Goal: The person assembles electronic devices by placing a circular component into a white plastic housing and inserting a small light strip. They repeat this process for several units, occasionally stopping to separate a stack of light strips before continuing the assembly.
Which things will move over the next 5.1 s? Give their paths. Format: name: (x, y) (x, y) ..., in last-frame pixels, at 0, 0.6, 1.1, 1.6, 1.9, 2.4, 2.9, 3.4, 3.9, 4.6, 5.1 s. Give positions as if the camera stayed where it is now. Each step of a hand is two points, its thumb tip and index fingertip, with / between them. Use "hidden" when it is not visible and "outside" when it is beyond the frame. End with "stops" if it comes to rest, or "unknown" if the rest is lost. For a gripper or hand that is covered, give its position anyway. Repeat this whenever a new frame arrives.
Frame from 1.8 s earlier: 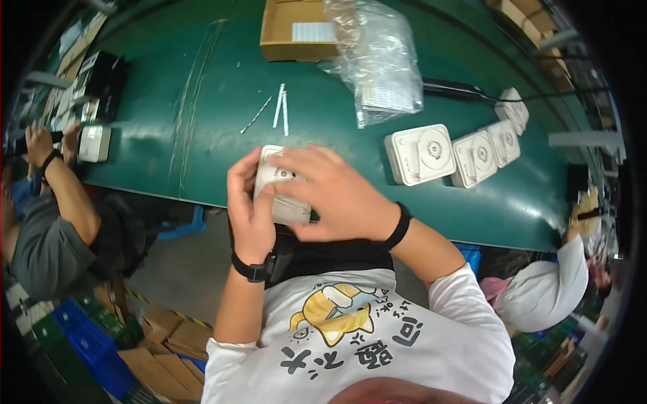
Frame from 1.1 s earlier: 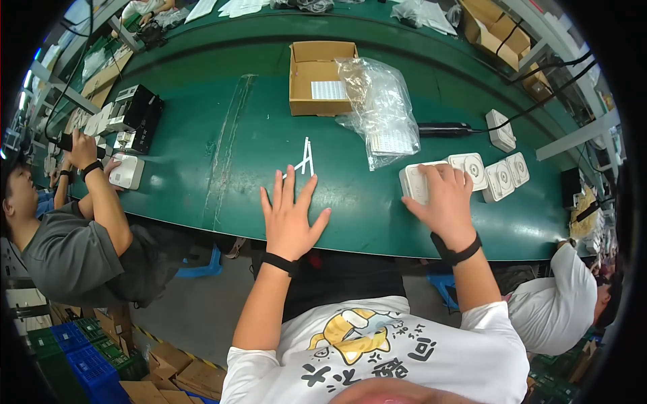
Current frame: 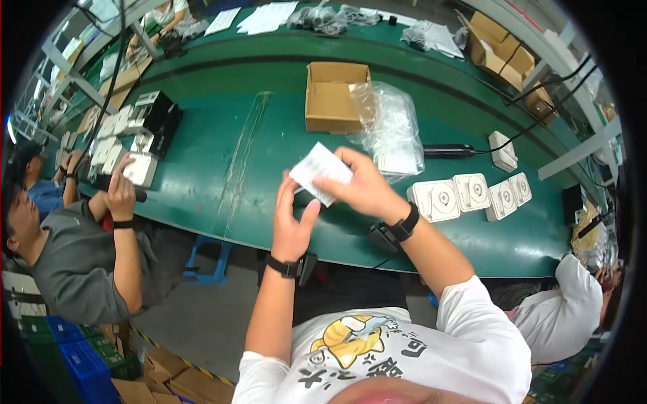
sheet of joined white strips: (321, 173) (310, 200) (315, 200) (330, 203) (324, 203) (309, 197) (307, 192) (296, 202) (304, 197) (303, 202) (296, 209)
narrow section of joined white strips: hidden hidden hidden hidden (344, 164) (355, 170) (352, 174) (346, 181) (340, 182) (330, 191) (326, 193)
left hand: (326, 202)/(312, 174) (298, 200)/(288, 187) (314, 201)/(302, 191) (334, 208)/(331, 198) (333, 204)/(327, 201) (314, 197)/(302, 188) (313, 194)/(300, 178) (299, 198)/(298, 193) (310, 195)/(299, 184) (310, 199)/(307, 187) (315, 200)/(309, 193)
right hand: (316, 186)/(322, 172) (325, 197)/(326, 190) (325, 198)/(330, 192) (339, 189)/(339, 190) (352, 169)/(350, 172) (356, 164)/(356, 162) (349, 173)/(351, 171) (343, 182)/(346, 180) (337, 186)/(341, 182) (330, 198)/(335, 192) (328, 201)/(332, 194)

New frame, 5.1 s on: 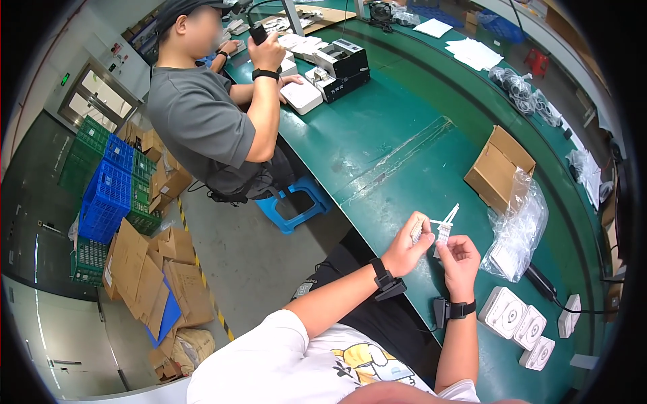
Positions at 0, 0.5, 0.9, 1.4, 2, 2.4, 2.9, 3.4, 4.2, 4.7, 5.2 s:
narrow section of joined white strips: (442, 238) (441, 238) (445, 241) (434, 243) (428, 238) (423, 236) (429, 236) (436, 244) hidden hidden hidden
left hand: (431, 237)/(431, 228) (441, 242)/(433, 242) (445, 243)/(434, 244) (437, 240)/(427, 244) (430, 245)/(424, 248) (428, 234)/(418, 237) (435, 240)/(423, 242) (442, 242)/(430, 233) (427, 216)/(436, 224) (427, 233)/(427, 230) (426, 243)/(424, 237)
right hand: (437, 245)/(444, 242) (438, 247)/(441, 245) (444, 244)/(447, 243) (459, 240)/(461, 238) (432, 248)/(436, 246) (448, 239)/(451, 238) (432, 247)/(436, 244) (448, 240)/(453, 235) (426, 250)/(430, 246) stops

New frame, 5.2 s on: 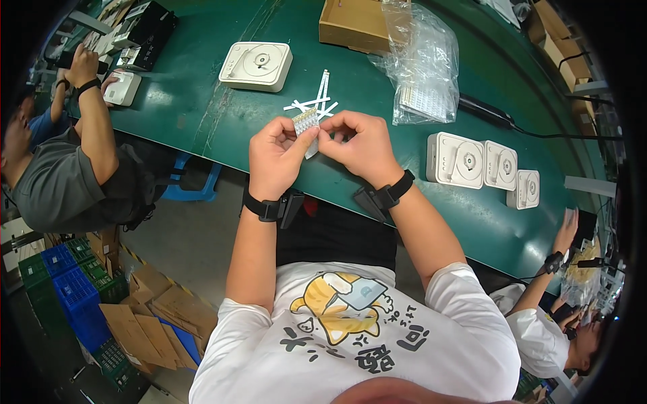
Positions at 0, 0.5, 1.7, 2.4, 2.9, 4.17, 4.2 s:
sheet of joined white strips: (306, 129) (293, 132) (295, 128) (271, 129) (302, 138) (304, 127) (304, 127)
left hand: (313, 132)/(307, 126) (300, 128)/(296, 126) (300, 126)/(297, 121) (275, 125)/(272, 115) (304, 133)/(304, 125) (307, 130)/(305, 117) (307, 130)/(305, 117)
right hand: (319, 135)/(324, 130) (326, 127)/(328, 116) (336, 119)/(338, 110) (338, 112)/(338, 106) (341, 114)/(342, 106) (317, 139)/(316, 133) (317, 139)/(317, 133)

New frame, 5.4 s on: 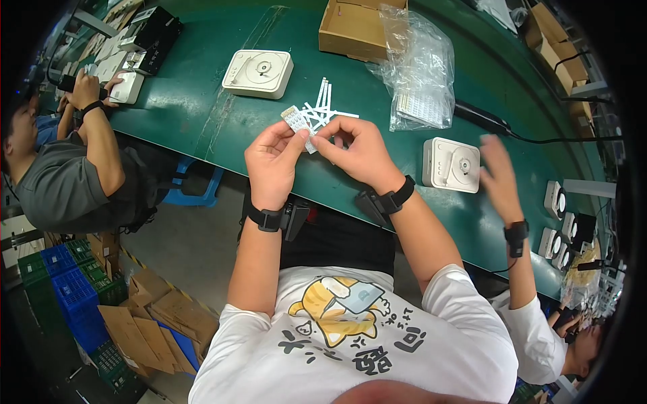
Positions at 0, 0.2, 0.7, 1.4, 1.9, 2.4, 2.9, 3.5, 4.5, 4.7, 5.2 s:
sheet of joined white strips: (299, 128) (300, 129) (305, 133) (312, 139) (294, 134) (305, 134) (312, 130) (302, 130) (269, 125) hidden hidden
pile of loose white strips: (320, 113) (320, 113) (320, 113) (320, 113) (320, 113) (320, 113) (320, 113) (320, 113) (320, 113) (320, 113) (300, 121)
left hand: (305, 131)/(301, 118) (306, 132)/(302, 119) (307, 135)/(302, 120) (314, 141)/(310, 129) (298, 134)/(294, 123) (306, 139)/(300, 124) (313, 140)/(308, 127) (304, 137)/(290, 121) (274, 132)/(260, 121) (302, 130)/(289, 118) (296, 130)/(289, 118)
right hand: (314, 143)/(318, 142) (313, 143)/(317, 141) (314, 141)/(313, 139) (321, 137)/(326, 134) (341, 120)/(342, 110) (316, 145)/(314, 141) (320, 143)/(323, 137) (328, 134)/(329, 130) (344, 124)/(351, 122) (336, 132)/(343, 128) (307, 161)/(311, 106)

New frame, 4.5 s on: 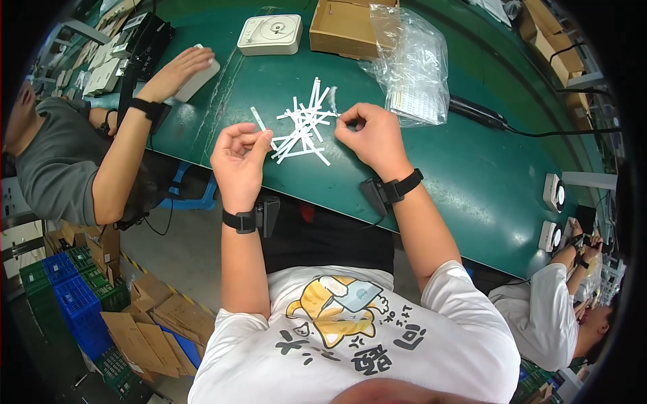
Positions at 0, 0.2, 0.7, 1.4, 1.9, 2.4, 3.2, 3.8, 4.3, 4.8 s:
white square plastic housing: (197, 76) (197, 76) (197, 76) (248, 75) (242, 116) (260, 128) (270, 131) (281, 128) (299, 135) (292, 139)
pile of loose white strips: (305, 122) (305, 122) (293, 124) (331, 79) (344, 83) stops
single thin white strip: hidden hidden hidden hidden (344, 60) (340, 137) (341, 137) (342, 141) (346, 133) (346, 133)
left hand: (268, 134)/(254, 125) (297, 132)/(283, 120) (290, 132)/(283, 120) (258, 115)/(247, 79) (276, 144)/(257, 108) (328, 161)/(314, 138) (308, 152)/(299, 136) (298, 137)/(293, 135) (313, 147)/(310, 144) (313, 147)/(311, 143)
right hand: (338, 124)/(345, 122) (331, 133)/(337, 128) (302, 163)/(304, 107) (330, 98)/(328, 87) (345, 64)/(343, 62) (348, 101)/(342, 103) (326, 151)/(319, 140) (322, 146)/(317, 137) (328, 144)/(325, 132) (328, 144)/(325, 133)

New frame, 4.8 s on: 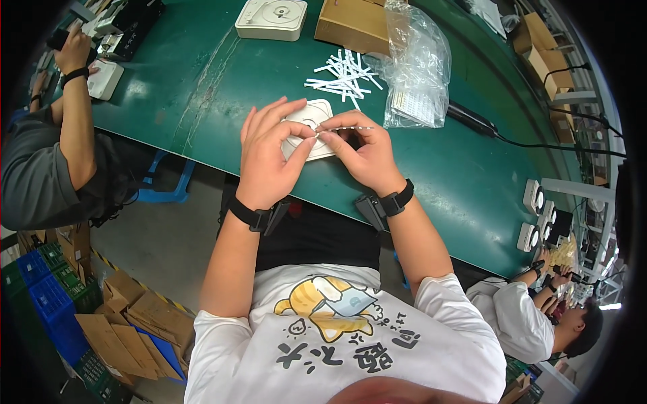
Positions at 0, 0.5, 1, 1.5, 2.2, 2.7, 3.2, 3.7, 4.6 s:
white square plastic housing: (303, 131) (307, 130) (305, 132) (310, 133) (299, 135) (301, 137) (316, 143) (340, 160) (342, 161)
single thin white strip: (345, 128) (346, 126) (345, 127) (351, 122) (351, 121) (353, 123) (356, 124) (363, 138) (340, 139)
left hand: (309, 141)/(308, 136) (311, 139)/(309, 135) (310, 139)/(308, 135) (313, 140)/(308, 135) (316, 139)/(310, 139) (317, 139)/(313, 138) (324, 156)/(316, 136) (338, 180)/(325, 145) (336, 143)/(335, 133)
right hand: (324, 138)/(322, 126) (326, 140)/(327, 127) (323, 137)/(323, 127) (323, 134)/(324, 132) (323, 133)/(324, 130) (327, 134)/(326, 130) (336, 133)/(338, 128) (354, 151)/(356, 133) (358, 156)/(352, 140)

